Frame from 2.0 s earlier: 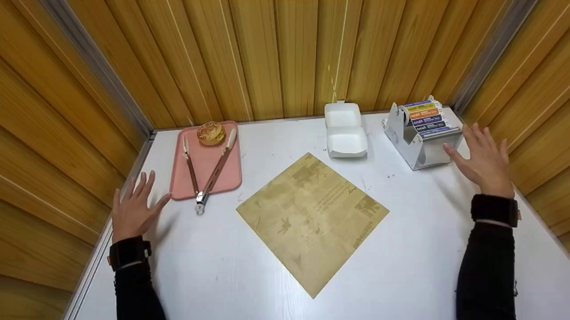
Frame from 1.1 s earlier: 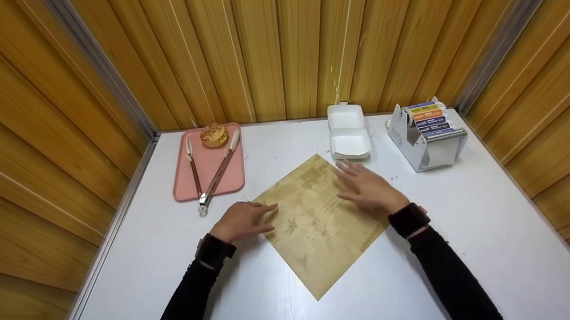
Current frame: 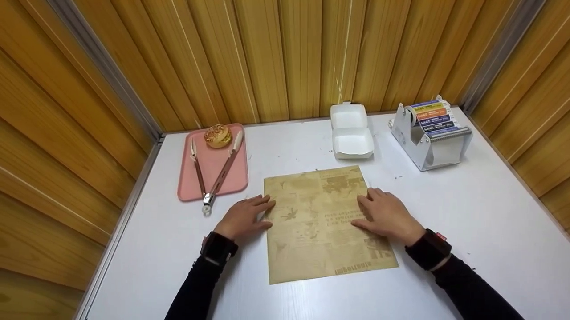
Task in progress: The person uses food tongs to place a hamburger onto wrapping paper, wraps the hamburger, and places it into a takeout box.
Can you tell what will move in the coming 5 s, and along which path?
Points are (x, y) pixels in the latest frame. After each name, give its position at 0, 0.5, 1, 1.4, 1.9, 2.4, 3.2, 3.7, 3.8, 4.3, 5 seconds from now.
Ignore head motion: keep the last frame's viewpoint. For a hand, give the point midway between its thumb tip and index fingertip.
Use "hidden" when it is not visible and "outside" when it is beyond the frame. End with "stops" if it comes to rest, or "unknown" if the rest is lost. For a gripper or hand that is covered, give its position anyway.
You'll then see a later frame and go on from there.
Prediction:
metal tongs with white tips: (222, 174) (222, 174) (222, 174) (222, 174) (222, 174) (225, 171) (214, 160) (242, 143) (260, 144) (335, 172) (328, 168)
left hand: (277, 217) (276, 215) (276, 215) (276, 214) (216, 181) (214, 199) (199, 190) (228, 181) (246, 185) (306, 219) (306, 217)
right hand: (360, 216) (361, 221) (361, 221) (361, 217) (363, 203) (363, 202) (365, 200) (357, 175) (352, 165) (338, 160) (332, 165)

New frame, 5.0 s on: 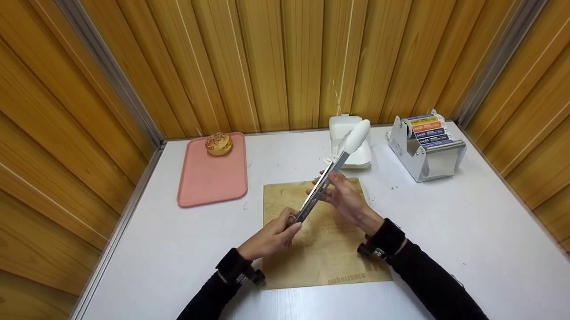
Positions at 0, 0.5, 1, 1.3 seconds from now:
metal tongs with white tips: (327, 176) (382, 142) (377, 146) hidden
left hand: (304, 224) (223, 199) (223, 204) unknown
right hand: (331, 173) (381, 145) (376, 148) unknown

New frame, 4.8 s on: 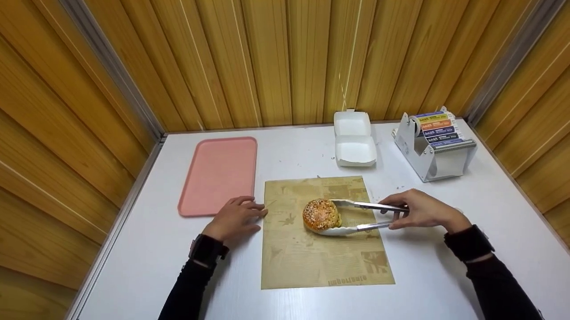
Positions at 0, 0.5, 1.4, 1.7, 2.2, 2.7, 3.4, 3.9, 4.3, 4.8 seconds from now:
metal tongs with white tips: (365, 228) (367, 229) (416, 142) (384, 159) (351, 187) (333, 150) (214, 179) (217, 185) stops
left hand: (268, 223) (266, 223) (282, 202) (308, 203) (345, 230) (300, 195) (198, 203) (197, 211) (195, 207) (271, 201)
right hand: (389, 221) (390, 221) (406, 147) (379, 162) (348, 184) (358, 189) (364, 215) stops

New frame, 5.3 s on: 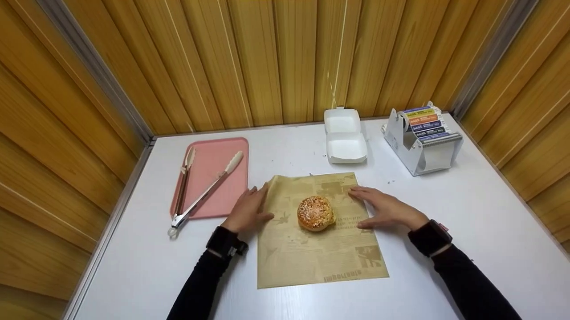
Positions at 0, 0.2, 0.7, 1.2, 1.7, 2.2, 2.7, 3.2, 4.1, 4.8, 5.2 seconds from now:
brown printed wrapping paper: (318, 237) (319, 236) (320, 235) (325, 234) (327, 234) (330, 233) (327, 232) (321, 224) (311, 223) (321, 223) (323, 222)
left hand: (276, 200) (276, 193) (286, 194) (310, 214) (322, 230) (324, 233) (324, 232) (319, 233) (304, 236) (321, 228) (321, 226)
right hand: (359, 211) (358, 211) (358, 211) (358, 211) (366, 219) (366, 231) (363, 234) (333, 221) (306, 197) stops

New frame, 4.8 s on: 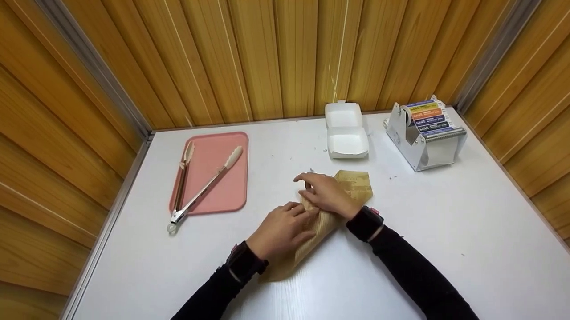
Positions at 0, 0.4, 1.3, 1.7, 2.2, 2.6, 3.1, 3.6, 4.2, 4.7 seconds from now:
brown printed wrapping paper: (323, 224) (324, 222) (330, 225) (331, 223) (329, 218) stops
right hand: (302, 190) (306, 189) (310, 186) (308, 185) (327, 188) (354, 178) (369, 186) (369, 176) (358, 188) (359, 183)

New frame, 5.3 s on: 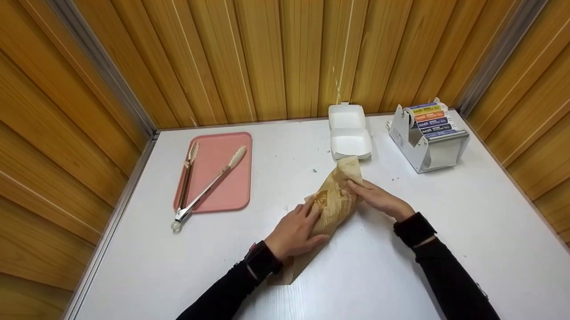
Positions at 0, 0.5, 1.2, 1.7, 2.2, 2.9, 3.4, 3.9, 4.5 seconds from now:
brown printed wrapping paper: (332, 213) (332, 213) (332, 213) (333, 212) (333, 214) (331, 225) (331, 223) (332, 222) (338, 212)
left hand: (330, 225) (329, 222) (329, 221) (330, 221) (331, 217) (338, 219) stops
right hand: (350, 182) (338, 189) (351, 177) (374, 178) (350, 177) (328, 207) (328, 205) (329, 203) (363, 181)

